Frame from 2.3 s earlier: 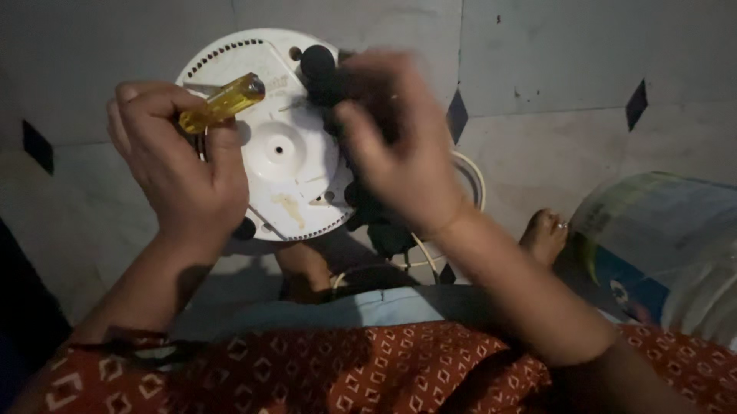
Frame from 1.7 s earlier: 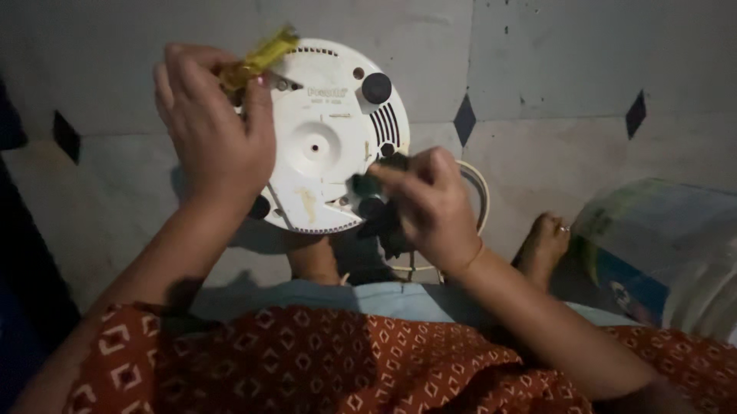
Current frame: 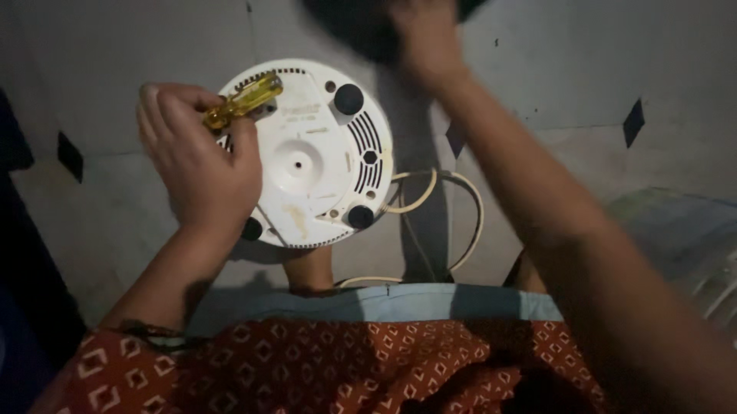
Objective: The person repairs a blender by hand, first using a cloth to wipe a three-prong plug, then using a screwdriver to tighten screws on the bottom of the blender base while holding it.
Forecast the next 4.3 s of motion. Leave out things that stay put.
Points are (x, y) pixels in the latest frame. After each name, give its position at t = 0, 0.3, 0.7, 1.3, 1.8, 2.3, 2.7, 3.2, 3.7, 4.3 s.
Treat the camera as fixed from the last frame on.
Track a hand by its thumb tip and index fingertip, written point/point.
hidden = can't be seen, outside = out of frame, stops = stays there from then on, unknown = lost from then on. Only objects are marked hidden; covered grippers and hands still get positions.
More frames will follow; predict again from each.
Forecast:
yellow-handled screwdriver: (238, 103) (231, 102) (237, 99) (232, 99) (235, 94) (237, 93) (235, 88) (266, 149) (437, 206) (379, 203)
dark cloth: (374, 23) (485, 50) (586, 69) (464, 224) (454, 110) (467, 208) (522, 199) (596, 175) stops
white blender base with cord: (298, 155) (294, 153) (295, 150) (292, 151) (296, 149) (297, 145) (294, 143) (297, 172) (291, 173) (293, 159)
left hand: (222, 131)/(208, 119) (218, 136)/(202, 120) (223, 126)/(205, 117) (222, 126)/(204, 115) (223, 124)/(203, 111) (227, 120)/(208, 109) (225, 121)/(203, 108) (255, 167)/(237, 159) (303, 217)/(262, 166) (317, 182)/(255, 98)
right hand: (398, 54)/(380, 27) (520, 93)/(513, 63) (538, 94)/(572, 44) (467, 254)/(440, 247) (485, 121)/(466, 118) (485, 238)/(463, 232) (540, 224)/(532, 207) (473, 197)/(458, 175) (435, 225)/(438, 215) (388, 226)/(369, 197)

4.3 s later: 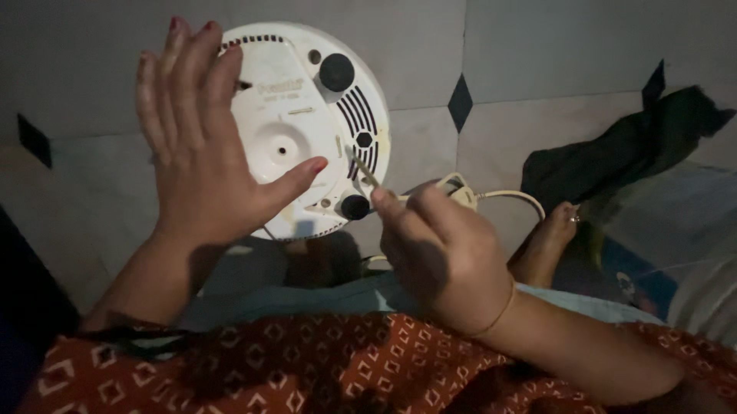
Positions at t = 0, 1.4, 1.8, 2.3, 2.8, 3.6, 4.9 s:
yellow-handled screwdriver: (382, 193) (393, 205) (392, 169) (353, 134) (354, 145) (322, 208) (206, 178)
dark cloth: (622, 149) (622, 149) (622, 149) (622, 149) (622, 149) (622, 149) (347, 149)
white blender base with cord: (282, 136) (280, 136) (283, 138) (283, 141) (288, 138) (269, 122) (269, 122)
left hand: (311, 164)/(234, 58) (316, 163)/(227, 60) (315, 165)/(235, 60) (318, 168)/(235, 62) (317, 172)/(237, 66) (289, 199)/(307, 174) (176, 179)/(151, 174)
right hand: (392, 220)/(371, 186) (395, 229)/(371, 195) (383, 192)/(366, 162) (371, 175)/(352, 137) (372, 188)/(355, 149) (471, 179)/(466, 166) (319, 169)/(331, 118)

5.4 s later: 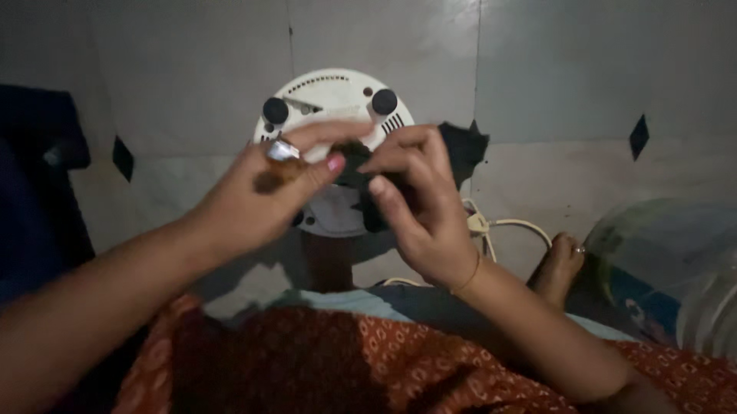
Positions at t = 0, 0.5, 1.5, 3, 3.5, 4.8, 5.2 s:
yellow-handled screwdriver: (276, 167) (353, 208) (340, 16) (376, 32) (360, 36) hidden (413, 19)
dark cloth: (397, 167) (398, 166) (354, 103) (384, 144) (375, 134) (396, 102) (399, 108)
white blender base with cord: (333, 144) (333, 144) (331, 141) (339, 139) (336, 141) (352, 130) (355, 136)
left hand: (337, 167)/(361, 147) (374, 215)/(378, 221) (347, 47)/(330, 26) (373, 77)/(362, 46) (377, 95)/(345, 43) (369, 45)/(345, 41) (409, 57)/(391, 46)
right hand: (372, 188)/(369, 176) (412, 151)/(411, 137) (355, 124)/(364, 87) (405, 189)/(389, 144) (367, 149)/(387, 116) (420, 126)/(404, 92) (418, 129)/(403, 107)

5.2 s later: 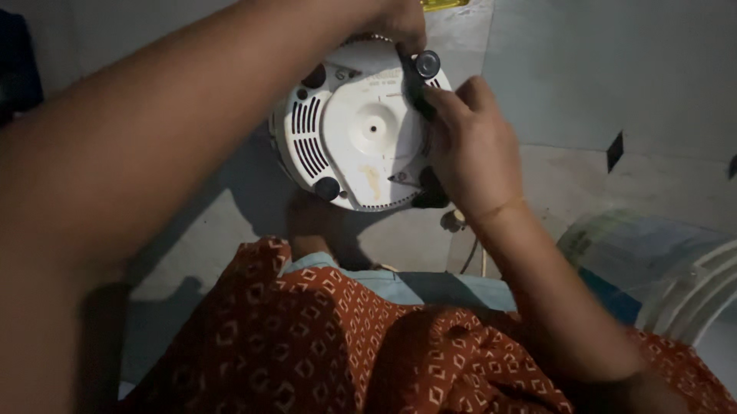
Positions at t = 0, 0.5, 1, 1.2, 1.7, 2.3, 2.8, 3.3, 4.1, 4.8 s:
yellow-handled screwdriver: (438, 3) (421, 5) (406, 6) (403, 13) (394, 80) (380, 186) (398, 249) (404, 263) (477, 254) (489, 248)
dark cloth: (419, 98) (405, 77) (414, 101) (424, 133) (479, 180) (529, 148) stops
white blender base with cord: (368, 124) (366, 118) (357, 124) (356, 128) (341, 136) stops
left hand: (430, 44)/(410, 30) (389, 25)/(372, 30) (396, 53)/(385, 47) (405, 67)/(384, 60) (300, 15)/(284, 32) (341, 181)/(360, 159) (333, 247)/(336, 235) (322, 269)/(324, 265) (277, 275)/(289, 290) (291, 213)/(290, 200)
right hand: (439, 122)/(426, 96) (414, 94)/(411, 58) (439, 119)/(421, 93) (448, 140)/(428, 122) (523, 182)/(502, 170) (515, 192)/(527, 165) (408, 271)/(411, 248) (423, 278)/(415, 255) (503, 273)/(486, 253) (516, 269)/(502, 240)

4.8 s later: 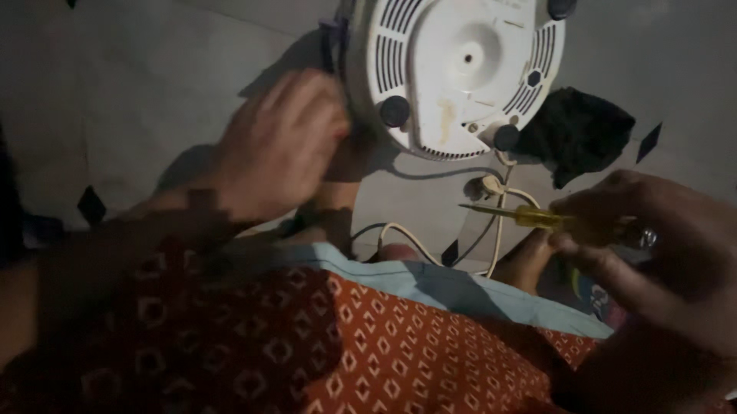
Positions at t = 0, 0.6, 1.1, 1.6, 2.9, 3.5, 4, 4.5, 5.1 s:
yellow-handled screwdriver: (547, 219) (582, 152) (425, 189) (421, 180) (573, 159) (571, 148) (555, 151) (542, 147) (538, 143)
white blender base with cord: (458, 60) (458, 60) (438, 64) (466, 46) (494, 20) (505, 23) (514, 19) (518, 16) (513, 18)
left hand: (337, 132)/(338, 118) (385, 218)/(387, 207) (386, 176)/(376, 40) (382, 166)/(370, 21) (369, 137)/outside (376, 135)/(361, 2) (378, 147)/(370, 12) (380, 145)/(372, 11) (378, 152)/(373, 8)
right hand: (572, 245)/(564, 213) (578, 178)/(583, 158) (425, 219)/(435, 191) (400, 234)/(429, 186) (596, 187)/(590, 161) (563, 176)/(584, 145) (537, 166)/(569, 142) (530, 162)/(557, 136) (526, 159)/(550, 133)

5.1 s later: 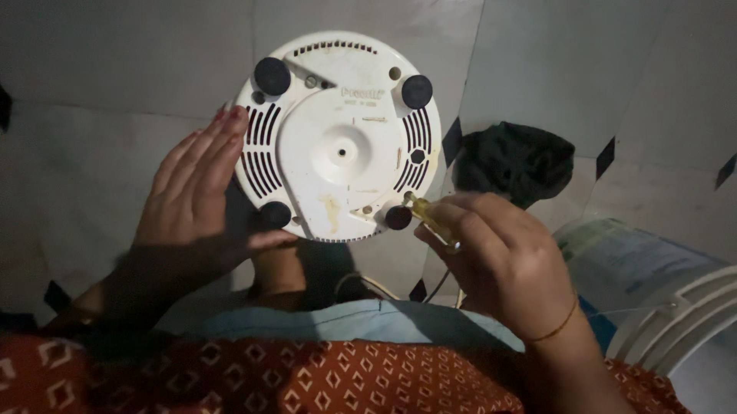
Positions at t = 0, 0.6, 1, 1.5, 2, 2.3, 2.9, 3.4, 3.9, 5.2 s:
white blender base with cord: (340, 139) (341, 138) (320, 148) (299, 155) (300, 151) (302, 150) (308, 151) (300, 153) stops
left hand: (292, 247)/(235, 138) (290, 246)/(239, 135) (320, 254)/(284, 114) (335, 211)/(295, 78) (343, 211)/(301, 74) (341, 200)/(300, 74) (341, 197)/(304, 76) (330, 209)/(301, 85) (325, 205)/(298, 82) (330, 203)/(300, 82)
right hand: (423, 235)/(434, 209) (424, 229)/(437, 210) (400, 256)/(399, 222) (393, 226)/(395, 202) (391, 226)/(421, 221) (391, 233)/(414, 226) (394, 213)/(402, 201) (375, 249)/(385, 211) (374, 269)/(352, 208) (379, 278)/(376, 229)

